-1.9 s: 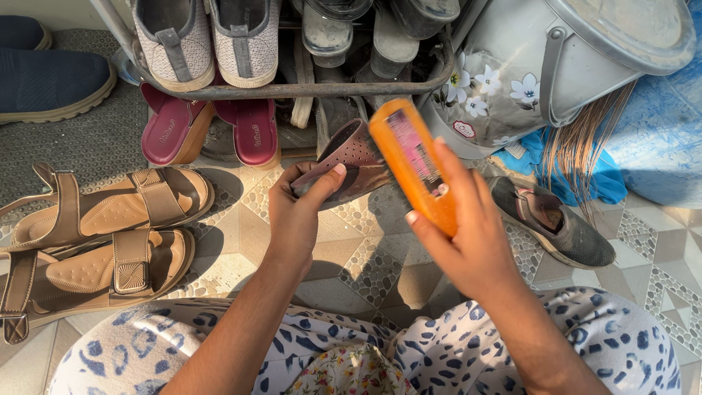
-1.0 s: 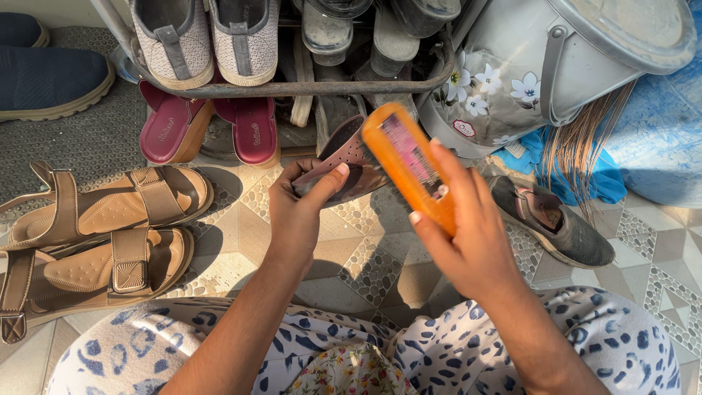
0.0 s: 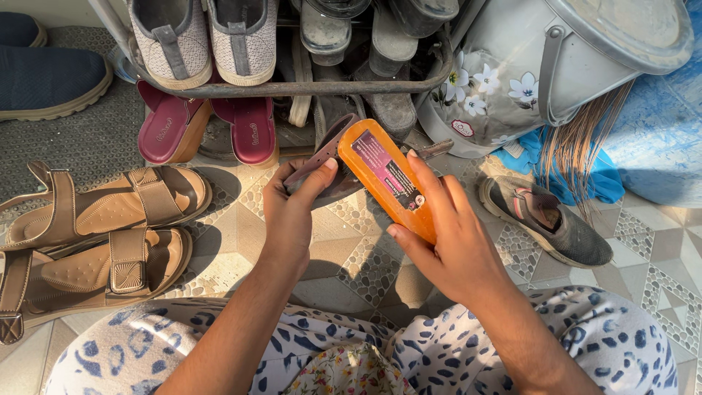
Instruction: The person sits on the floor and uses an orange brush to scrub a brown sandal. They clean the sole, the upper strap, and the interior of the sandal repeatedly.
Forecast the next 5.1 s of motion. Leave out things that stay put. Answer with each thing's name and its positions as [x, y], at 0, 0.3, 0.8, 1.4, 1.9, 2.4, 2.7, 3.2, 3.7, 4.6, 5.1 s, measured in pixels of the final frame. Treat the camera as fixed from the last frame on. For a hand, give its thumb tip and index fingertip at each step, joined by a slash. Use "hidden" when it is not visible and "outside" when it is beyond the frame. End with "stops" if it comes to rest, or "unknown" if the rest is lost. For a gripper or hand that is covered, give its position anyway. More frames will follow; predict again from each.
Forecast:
orange shoe brush: [389, 180] [434, 161] [418, 165] [445, 159] [388, 180] [455, 155] [461, 141] [395, 177] [449, 156] [389, 183] [427, 168]
brown sandal with perforated strap: [342, 170] [351, 164] [347, 166] [352, 164] [340, 170] [354, 165] [356, 164] [345, 169] [355, 166] [343, 169] [356, 165]
right hand: [396, 229]/[419, 155] [432, 204]/[466, 142] [419, 209]/[447, 148] [436, 203]/[474, 144] [392, 232]/[418, 157] [447, 197]/[486, 142] [451, 190]/[490, 132] [397, 227]/[422, 155] [442, 198]/[475, 143] [386, 237]/[416, 167] [425, 213]/[455, 152]

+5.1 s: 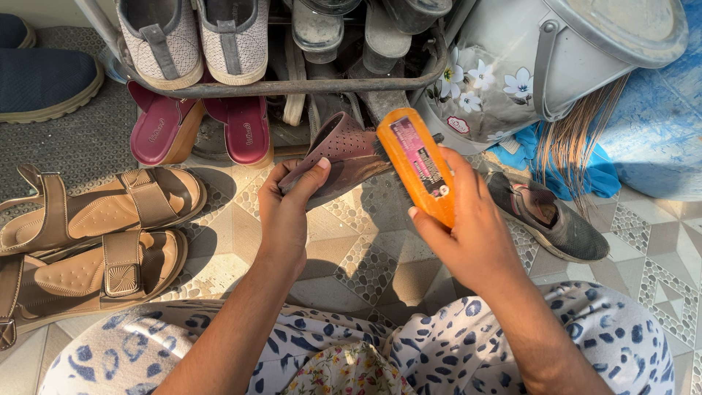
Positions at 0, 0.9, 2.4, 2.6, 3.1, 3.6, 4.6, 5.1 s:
orange shoe brush: [419, 166] [405, 171] [448, 158] [439, 155] [431, 159] [407, 170] [414, 167] [431, 162]
right hand: [418, 211]/[447, 149] [417, 220]/[431, 153] [440, 195]/[469, 148] [438, 200]/[458, 147] [429, 202]/[454, 152] [410, 217]/[432, 159] [405, 217]/[437, 146] [421, 205]/[453, 144]

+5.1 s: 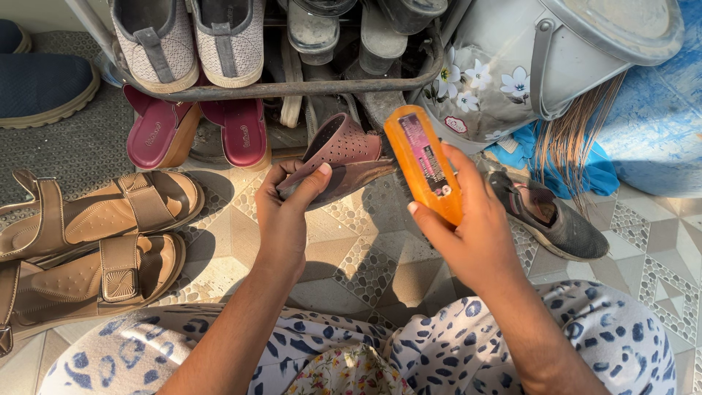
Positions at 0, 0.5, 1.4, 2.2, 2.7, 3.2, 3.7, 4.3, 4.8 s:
orange shoe brush: [426, 163] [411, 170] [394, 179] [386, 182] [455, 163] [417, 156] [460, 174] [455, 157] [440, 152]
left hand: [323, 171]/[314, 174] [318, 169]/[314, 172] [325, 172]/[319, 178] [322, 170]/[314, 171] [326, 172]/[313, 175] [329, 172]/[314, 182] [322, 171]/[309, 178] [311, 167]/[309, 171] [298, 162]/[303, 161]
right hand: [416, 206]/[447, 146] [405, 219]/[434, 147] [389, 230]/[416, 158] [383, 234]/[409, 168] [445, 196]/[476, 151] [417, 204]/[445, 144] [450, 206]/[488, 164] [459, 180]/[477, 144] [454, 186]/[467, 135]

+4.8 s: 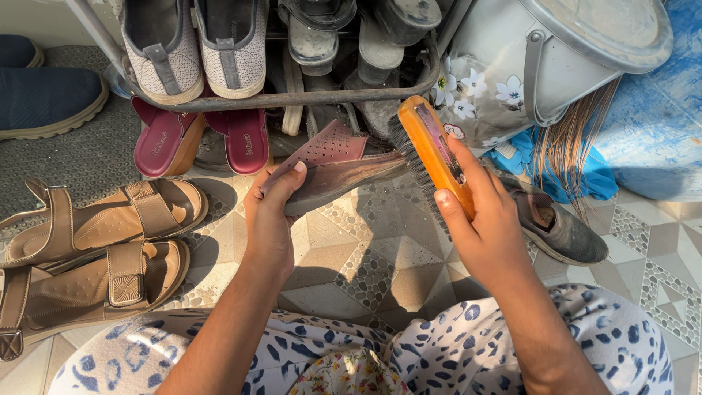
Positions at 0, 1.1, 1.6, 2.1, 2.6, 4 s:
orange shoe brush: [434, 157] [451, 194] [441, 196] [417, 214] [406, 211] [443, 174]
brown sandal with perforated strap: [340, 173] [373, 158] [369, 159] [363, 175] [362, 181] [364, 188]
left hand: [297, 168]/[301, 167] [288, 170]/[313, 177] [300, 180]/[305, 172] [309, 184]/[304, 178] [321, 193]/[331, 162] [347, 182]/[345, 151]
right hand: [448, 190]/[460, 140] [475, 173]/[441, 187] [464, 177]/[430, 190] [436, 193]/[410, 211] [424, 194]/[401, 215] [465, 175]/[440, 177]

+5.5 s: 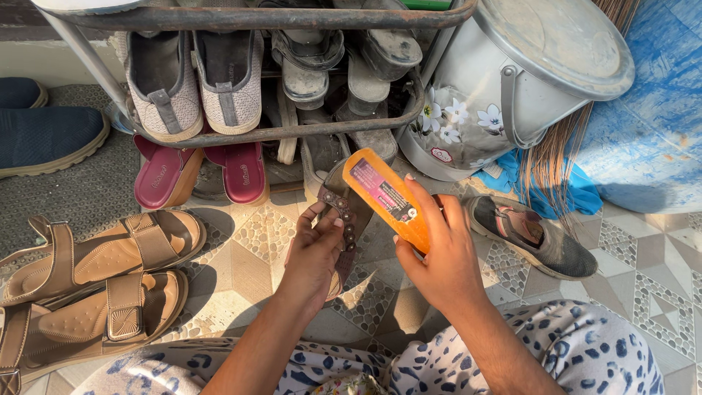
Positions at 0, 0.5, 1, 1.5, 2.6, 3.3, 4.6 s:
orange shoe brush: [391, 199] [393, 195] [425, 178] [398, 192] [391, 187] [435, 169] [389, 192]
brown sandal with perforated strap: [344, 223] [355, 222] [352, 212] [351, 216] [352, 218] [358, 218] [351, 224]
left hand: [338, 226]/[327, 203] [343, 216]/[349, 203] [328, 211]/[341, 201] [321, 204]/[346, 203] [319, 201]/[336, 199] [319, 202]/[341, 197] [313, 202]/[335, 196]
right hand: [402, 240]/[412, 181] [402, 234]/[420, 178] [421, 220]/[453, 169] [408, 232]/[426, 180] [398, 230]/[427, 175] [429, 215]/[468, 165] [399, 235]/[421, 186]

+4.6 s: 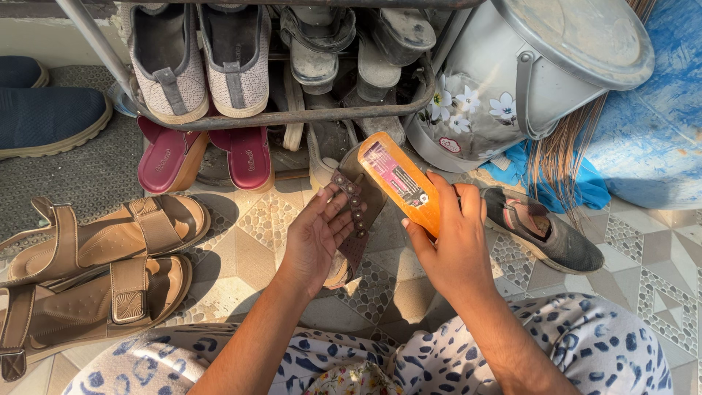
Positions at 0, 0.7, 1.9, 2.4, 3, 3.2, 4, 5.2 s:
orange shoe brush: [399, 181] [414, 193] [413, 189] [401, 194] [396, 195] [403, 183] [394, 193] [377, 193]
brown sandal with perforated strap: [359, 213] [351, 208] [354, 213] [356, 215] [354, 214] [359, 214] [358, 218] [354, 231]
right hand: [408, 225]/[432, 175] [417, 239]/[441, 195] [408, 235]/[438, 194] [405, 239]/[430, 195] [399, 239]/[423, 195] [401, 228]/[430, 183] [402, 238]/[423, 192] [384, 238]/[403, 180]

